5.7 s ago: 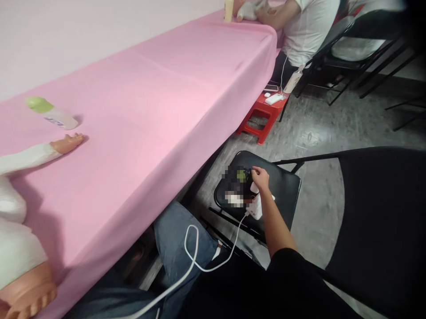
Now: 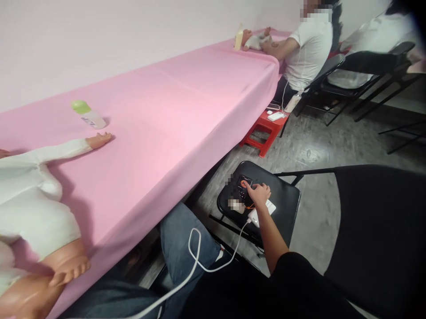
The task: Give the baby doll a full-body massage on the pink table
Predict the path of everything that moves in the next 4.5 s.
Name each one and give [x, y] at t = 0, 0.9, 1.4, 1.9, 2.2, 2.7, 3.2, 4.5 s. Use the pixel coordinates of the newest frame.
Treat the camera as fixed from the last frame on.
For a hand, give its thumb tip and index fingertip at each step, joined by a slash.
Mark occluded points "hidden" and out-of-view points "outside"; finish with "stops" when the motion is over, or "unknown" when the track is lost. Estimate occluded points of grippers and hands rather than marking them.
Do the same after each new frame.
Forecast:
right hand: [246, 183]/[252, 185] [232, 182]/[253, 187] [235, 129]/[228, 125] outside outside outside outside outside

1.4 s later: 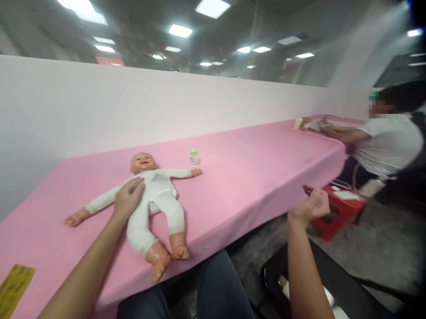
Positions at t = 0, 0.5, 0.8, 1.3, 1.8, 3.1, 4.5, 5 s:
left hand: [143, 183]/[142, 178] [151, 189]/[145, 178] stops
right hand: [311, 192]/[301, 185] [156, 181]/[152, 181] [153, 187]/[148, 178] [152, 187]/[149, 183] [151, 191]/[146, 180] [151, 189]/[145, 183] unknown

